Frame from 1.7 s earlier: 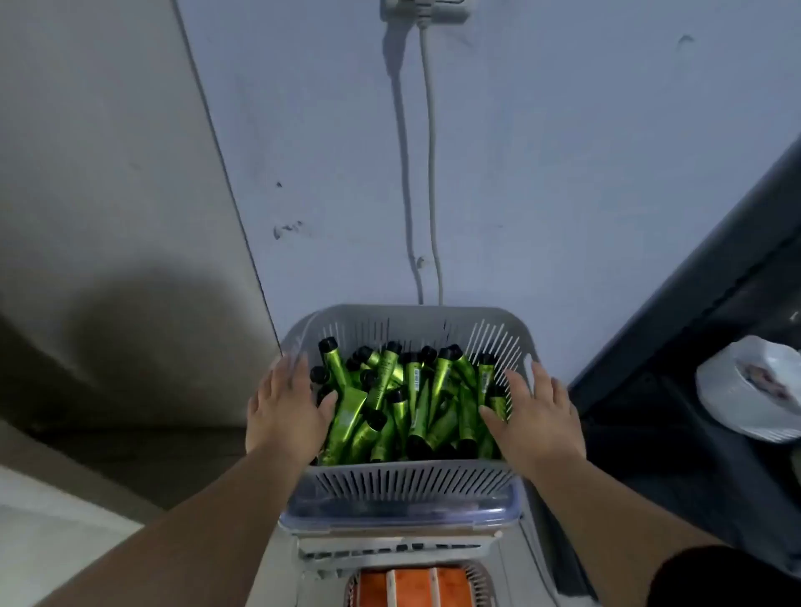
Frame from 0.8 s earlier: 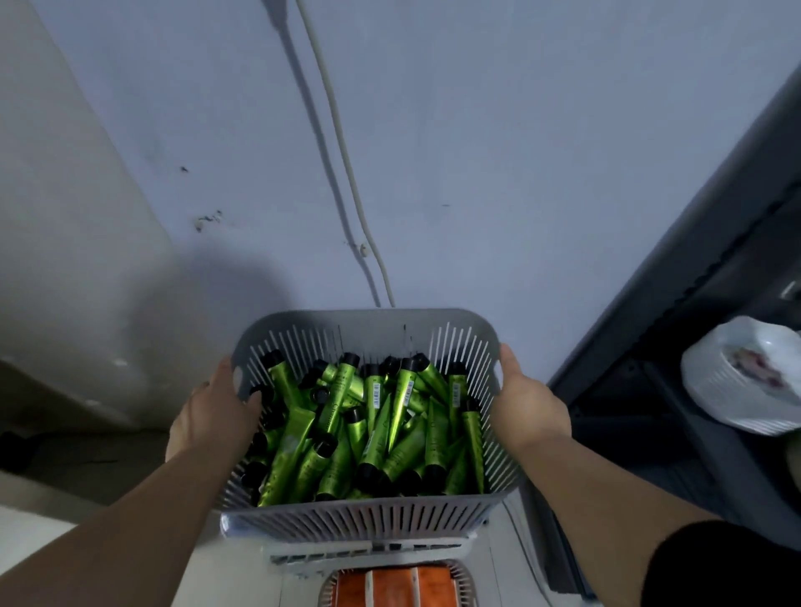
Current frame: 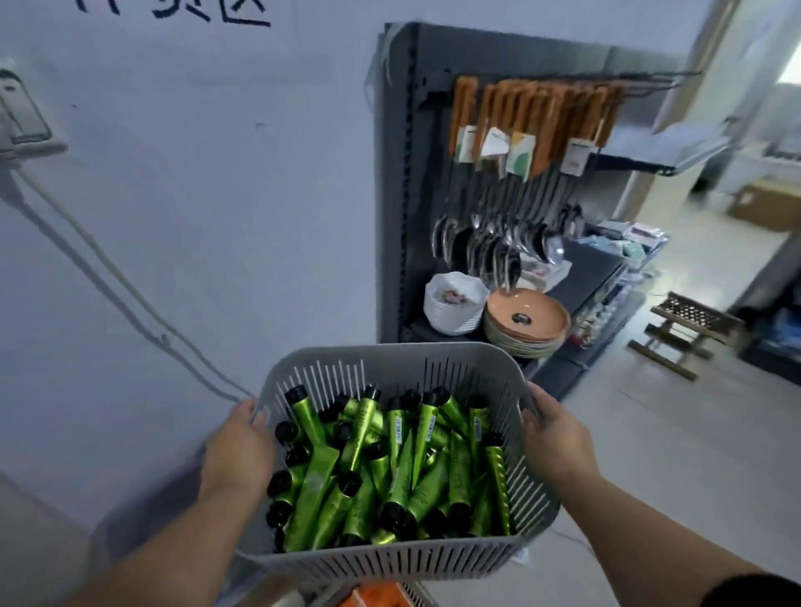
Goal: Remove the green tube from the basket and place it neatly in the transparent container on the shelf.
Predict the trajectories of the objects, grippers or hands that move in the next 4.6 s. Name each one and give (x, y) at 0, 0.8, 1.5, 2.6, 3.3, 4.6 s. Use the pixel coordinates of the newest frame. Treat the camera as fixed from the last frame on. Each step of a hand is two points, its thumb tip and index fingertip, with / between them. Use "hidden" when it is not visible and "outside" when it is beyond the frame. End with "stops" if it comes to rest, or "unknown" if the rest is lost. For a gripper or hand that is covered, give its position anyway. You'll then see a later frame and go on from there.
gray slotted plastic basket: (396, 461) outside outside outside outside (786, 236)
left hand: (262, 411)/(264, 410) (673, 393)/(678, 399) (771, 334)/(780, 341) (789, 249)/(784, 250) (753, 229)/(750, 230) (729, 218)/(722, 219)
right hand: (529, 408)/(520, 379) outside outside outside outside outside

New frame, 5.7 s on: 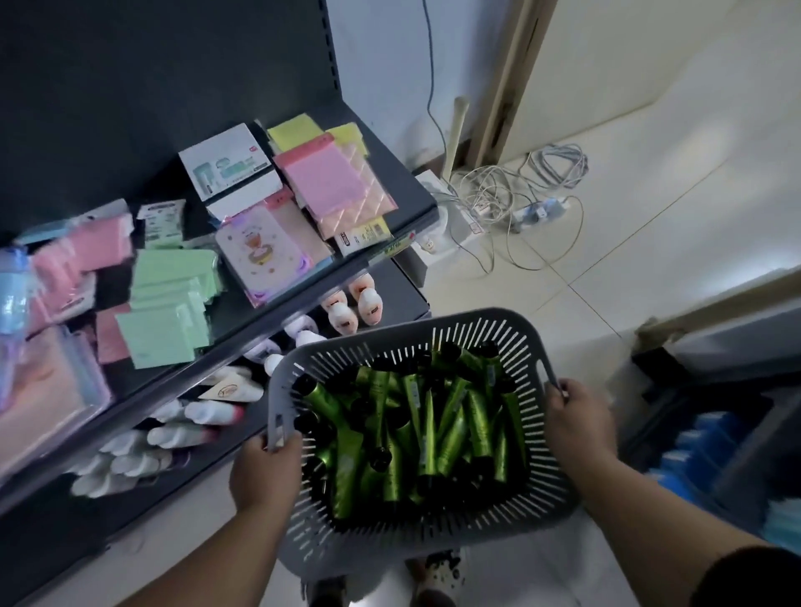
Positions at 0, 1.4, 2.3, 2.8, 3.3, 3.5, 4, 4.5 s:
gray slotted plastic basket: (419, 441) (398, 435) (398, 435) (398, 435) (398, 435) (398, 435) hidden hidden
green tube with black cap: hidden hidden (361, 448) (319, 381) hidden hidden hidden hidden
green tube with black cap: hidden hidden (431, 419) (413, 364) hidden hidden hidden hidden
left hand: (297, 431)/(289, 447) (356, 420)/(342, 386) (372, 444)/(347, 426) (314, 339)/(283, 333) unknown
right hand: (552, 384)/(541, 394) (439, 412)/(447, 367) (421, 443)/(427, 423) (383, 378)/(386, 372) unknown

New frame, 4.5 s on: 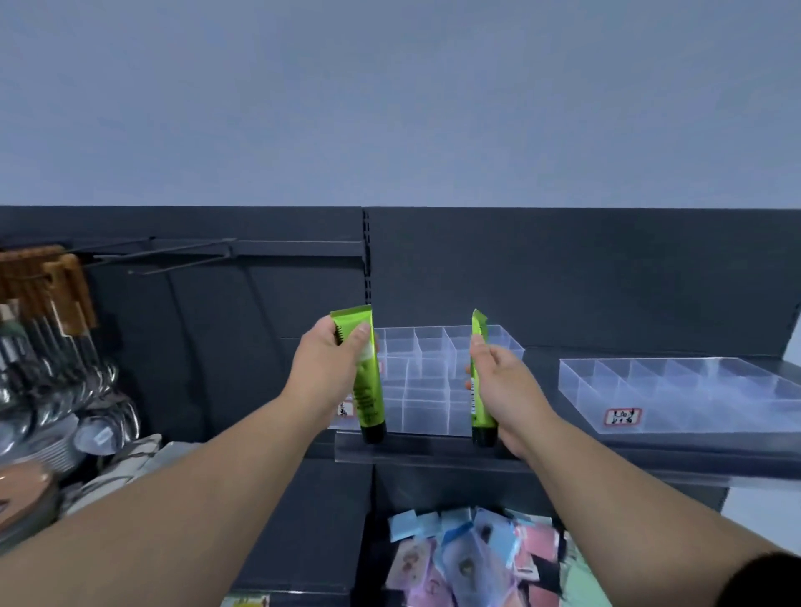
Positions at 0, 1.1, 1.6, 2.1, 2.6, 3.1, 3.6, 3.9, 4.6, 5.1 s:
green tube with black cap: (364, 374) (357, 295) (363, 311) (367, 315) (375, 320) stops
green tube with black cap: (482, 378) (406, 292) (399, 314) stops
left hand: (363, 320)/(366, 328) (357, 268)/(358, 265) (364, 284)/(367, 282) (366, 288)/(370, 286) (376, 293)/(381, 293) (371, 292)/(377, 289) (366, 285)/(377, 286) (366, 277)/(368, 269) (621, 339)/(596, 302) outside
right hand: (477, 334)/(467, 355) (404, 277)/(402, 273) (391, 300)/(394, 299) (395, 303)/(396, 301) (395, 304)/(398, 301) (405, 303)/(402, 294) (416, 299)/(407, 292) (422, 298)/(424, 287) (651, 353)/(674, 324) outside

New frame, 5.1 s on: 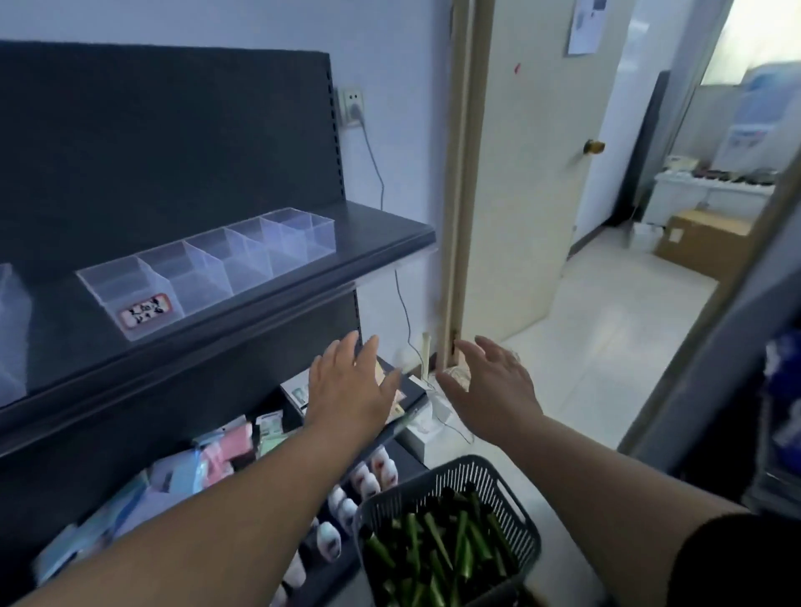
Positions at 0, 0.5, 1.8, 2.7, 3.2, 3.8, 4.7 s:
green tube with black cap: hidden hidden hidden (417, 478) (401, 404) (291, 274) outside
green tube with black cap: hidden hidden hidden (465, 480) (447, 387) (367, 282) outside
left hand: (397, 360)/(373, 326) (412, 438)/(399, 413) (431, 539)/(427, 515) (425, 481)/(425, 456) (412, 388)/(421, 379) (311, 278)/(308, 279) outside
right hand: (439, 368)/(457, 333) (459, 459)/(476, 438) (440, 541)/(437, 524) (459, 483)/(453, 465) (447, 385)/(440, 378) (353, 266)/(357, 259) outside

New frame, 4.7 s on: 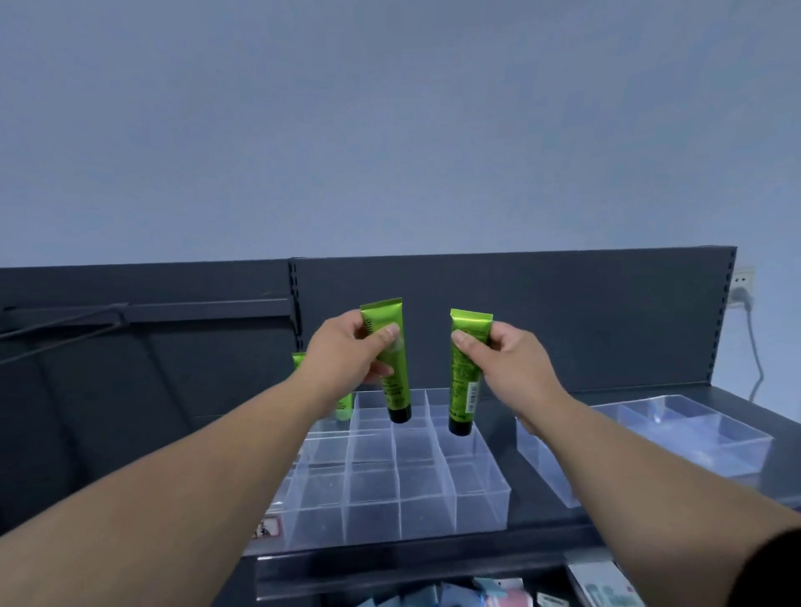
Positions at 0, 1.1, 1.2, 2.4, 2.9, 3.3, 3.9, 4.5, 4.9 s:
green tube with black cap: (390, 359) (377, 372) (374, 375) (369, 383) (365, 376) stops
green tube with black cap: (466, 372) (409, 378) (408, 381) (407, 381) (410, 379) stops
left hand: (394, 326)/(393, 329) (381, 343)/(378, 337) (378, 344)/(374, 337) (369, 343)/(372, 349) (372, 344)/(373, 335) (427, 374)/(418, 345) (687, 472)/(655, 418) outside outside
right hand: (457, 331)/(455, 335) (402, 357)/(406, 354) (400, 359)/(403, 357) (402, 359)/(404, 355) (411, 358)/(416, 336) (446, 376)/(461, 351) (722, 492)/(747, 449) outside outside

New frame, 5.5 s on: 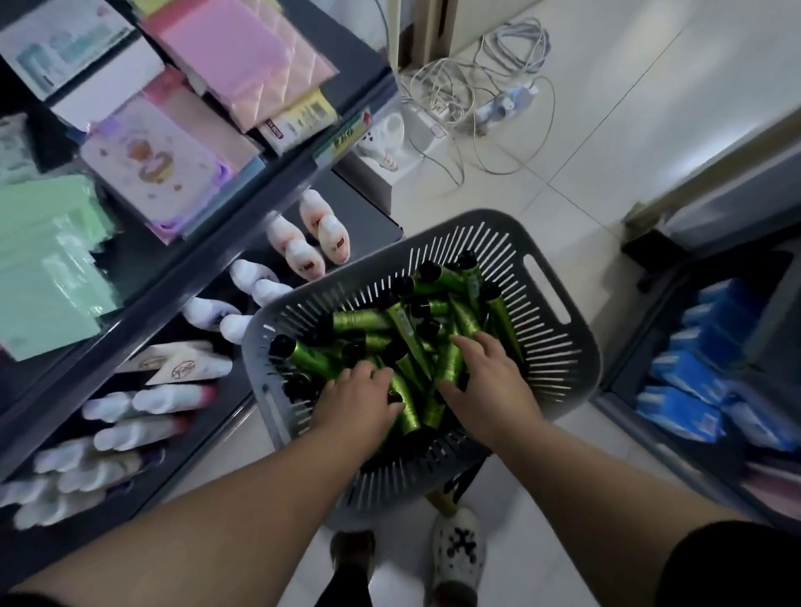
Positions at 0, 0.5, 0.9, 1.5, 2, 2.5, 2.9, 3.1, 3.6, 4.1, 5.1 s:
green tube with black cap: hidden hidden (359, 324) (406, 67) hidden hidden hidden hidden hidden hidden hidden
green tube with black cap: (444, 379) (440, 371) (437, 363) (601, 116) hidden hidden hidden hidden hidden hidden hidden
left hand: (404, 397)/(390, 361) (396, 378)/(385, 356) (391, 336)/(383, 313) (311, 61)/(270, 95) unknown
right hand: (435, 375)/(454, 327) (438, 364)/(445, 337) (424, 379)/(453, 346) (574, 243)/(496, 158) unknown

